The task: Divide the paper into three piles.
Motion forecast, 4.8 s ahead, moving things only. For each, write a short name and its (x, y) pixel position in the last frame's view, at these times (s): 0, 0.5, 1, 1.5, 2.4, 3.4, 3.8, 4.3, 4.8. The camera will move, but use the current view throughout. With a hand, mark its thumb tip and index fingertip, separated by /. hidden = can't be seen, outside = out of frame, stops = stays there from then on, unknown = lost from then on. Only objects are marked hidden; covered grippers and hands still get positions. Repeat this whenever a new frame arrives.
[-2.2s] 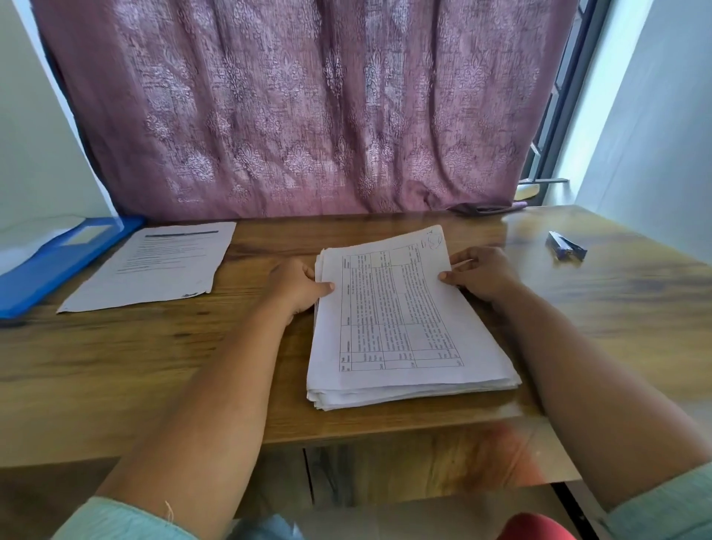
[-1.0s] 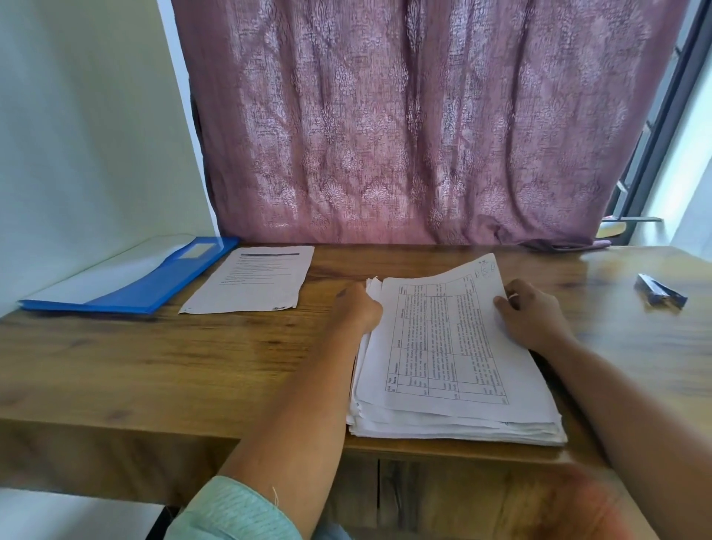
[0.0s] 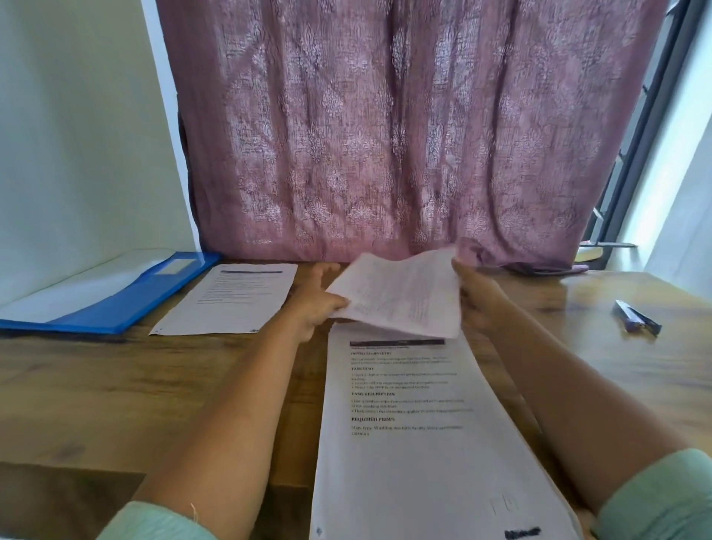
sheet with printed table: (400, 292) (360, 285) (366, 291) (354, 286) stops
text sheet with dark header: (423, 421) (423, 421) (423, 421) (417, 426) (422, 331) (363, 285) (269, 262) (239, 297) (229, 296)
left hand: (349, 301)/(338, 270) (335, 302)/(314, 284) (341, 295)/(326, 286) (380, 348)/(372, 327) (378, 325)/(387, 314) (340, 318)/(345, 302) (225, 299)/(206, 293) (177, 328)/(135, 299) (292, 314)/(266, 266)
right hand: (447, 267)/(449, 276) (409, 310)/(414, 312) (425, 304)/(430, 302) (448, 343)/(451, 324) (495, 276)/(490, 281) (413, 289)/(407, 283) (311, 285)/(315, 284) (267, 310)/(274, 309) (403, 291)/(404, 293)

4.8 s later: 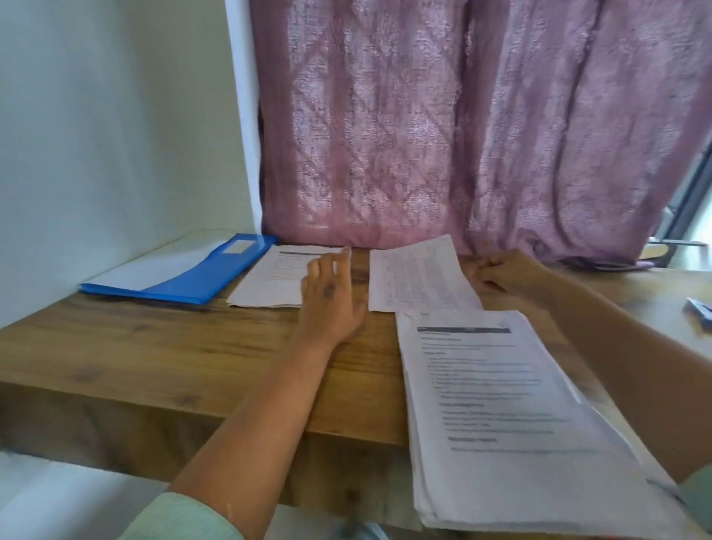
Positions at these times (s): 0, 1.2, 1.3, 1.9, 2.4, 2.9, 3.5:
creased text sheet with dark header: (503, 406) (537, 381) (511, 344) (479, 293) (465, 270) (467, 286) (467, 286)
left hand: (368, 293)/(345, 247) (435, 288)/(408, 276) (437, 289)/(412, 280) (405, 287)/(403, 287) (405, 303)/(388, 274) (391, 298)/(377, 286) (439, 335)/(425, 315)
right hand: (473, 277)/(474, 279) (545, 296)/(538, 296) (553, 298)/(544, 299) (503, 315)/(513, 309) (472, 285)/(474, 285) (508, 292)/(511, 301) (504, 314)/(513, 311)

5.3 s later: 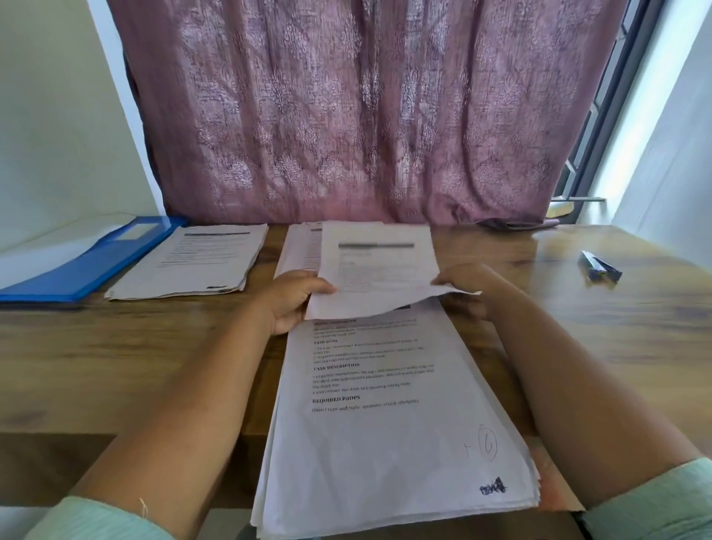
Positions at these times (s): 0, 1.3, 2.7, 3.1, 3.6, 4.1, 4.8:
text sheet with dark header: (376, 271) (289, 236) (189, 266) (189, 266) (189, 266) hidden hidden
text sheet with dark header: (387, 392) (387, 392) (384, 385) (387, 376) (389, 303) (207, 243) (171, 261)
left hand: (337, 292)/(344, 280) (260, 242)/(231, 226) (343, 322)/(301, 294) (333, 322)/(297, 297) (308, 274)/(279, 264) (172, 281)/(163, 262) (141, 299)/(110, 278)
right hand: (433, 282)/(432, 275) (349, 243)/(344, 232) (410, 300)/(433, 295) (427, 288)/(441, 299) (458, 217)/(445, 239) (299, 258)/(294, 253) (218, 266)/(225, 268)

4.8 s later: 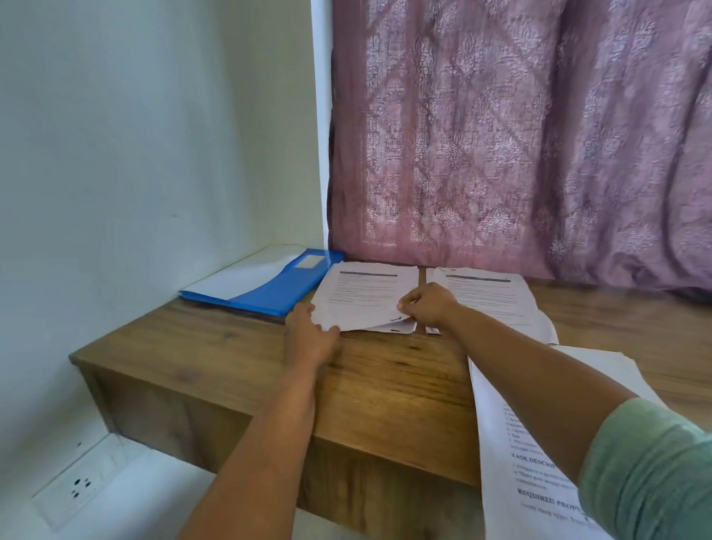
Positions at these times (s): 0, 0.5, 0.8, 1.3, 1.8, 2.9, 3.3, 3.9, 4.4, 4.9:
text sheet with dark header: (545, 457) (545, 457) (545, 457) (573, 456) (576, 391) (366, 299) stops
sheet with printed table: hidden hidden hidden hidden (570, 494) (570, 494) (570, 494) (570, 494) (588, 466) (656, 432)
left hand: (337, 324)/(315, 302) (373, 327)/(356, 303) (527, 407)/(476, 403) (506, 401)/(490, 398) (503, 332)/(491, 346) (323, 314)/(314, 305) (335, 327)/(316, 286) (517, 363)/(483, 347) (499, 379)/(473, 354) (534, 371)/(484, 340)
right hand: (399, 304)/(401, 306) (549, 318)/(550, 320) (637, 397)/(661, 399) (655, 444)/(691, 395) (678, 354)/(694, 372) (415, 319)/(411, 315) (434, 308)/(418, 297) (678, 384)/(672, 380) (632, 387)/(651, 378) (687, 331)/(664, 342)

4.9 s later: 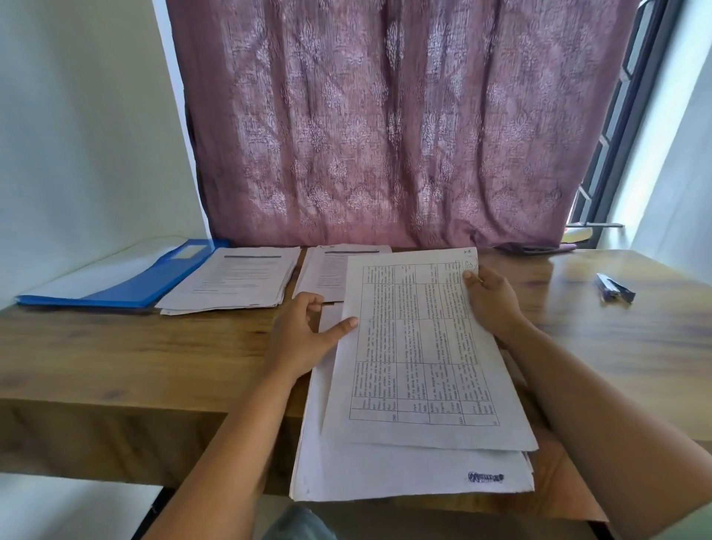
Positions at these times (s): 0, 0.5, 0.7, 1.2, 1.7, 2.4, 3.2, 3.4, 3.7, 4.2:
sheet with printed table: (418, 343) (360, 247) (349, 238) (350, 253) (364, 285) stops
text sheet with dark header: (409, 470) (409, 470) (409, 470) (409, 470) (402, 387) (423, 357) (355, 252) (353, 252) (361, 254) (370, 237)
left hand: (355, 316)/(324, 299) (327, 271)/(308, 255) (322, 252)/(298, 239) (313, 284)/(299, 273) (364, 323)/(336, 306) (334, 292)/(321, 288) (319, 274)/(319, 265) (317, 271)/(315, 262) (322, 272)/(318, 265) (346, 268)/(347, 262)
right hand: (470, 271)/(460, 282) (407, 265)/(406, 262) (397, 278)/(401, 273) (388, 281)/(387, 274) (425, 316)/(441, 301) (458, 272)/(463, 276) (448, 274)/(439, 287) (463, 260)/(438, 284) (445, 285)/(438, 287) (438, 284)/(434, 282)

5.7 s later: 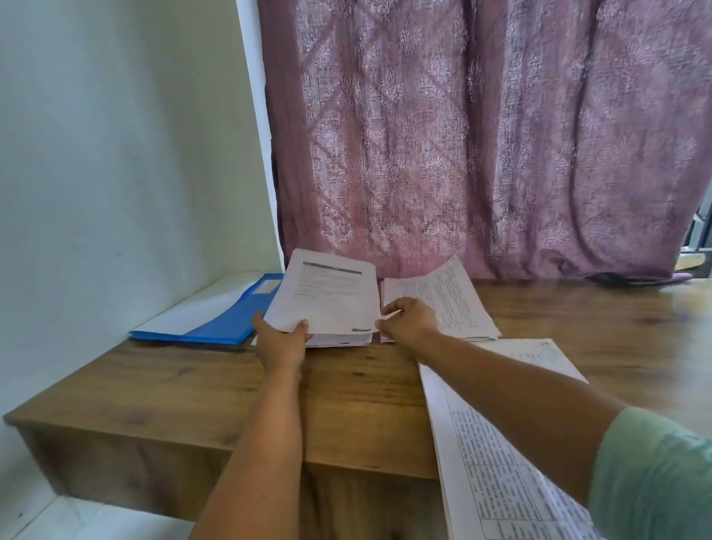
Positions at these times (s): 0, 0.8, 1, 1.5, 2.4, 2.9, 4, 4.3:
text sheet with dark header: (327, 293) (322, 316) stops
sheet with printed table: (506, 451) (506, 451) (506, 451) (519, 457) (459, 354) (460, 317) stops
text sheet with dark header: hidden hidden hidden hidden (519, 480) (519, 480) (494, 450) (496, 440)
left hand: (306, 321)/(263, 308) (350, 339)/(339, 319) (437, 352)/(415, 345) (430, 361)/(418, 344) (363, 313)/(366, 319) (419, 324)/(406, 314) (438, 360)/(417, 343) (428, 332)/(419, 327)
right hand: (376, 322)/(382, 316) (484, 301)/(480, 304) (548, 341)/(562, 354) (559, 366)/(560, 352) (526, 343)/(519, 343) (502, 309)/(509, 316) (533, 371)/(538, 347) (538, 350)/(543, 337)

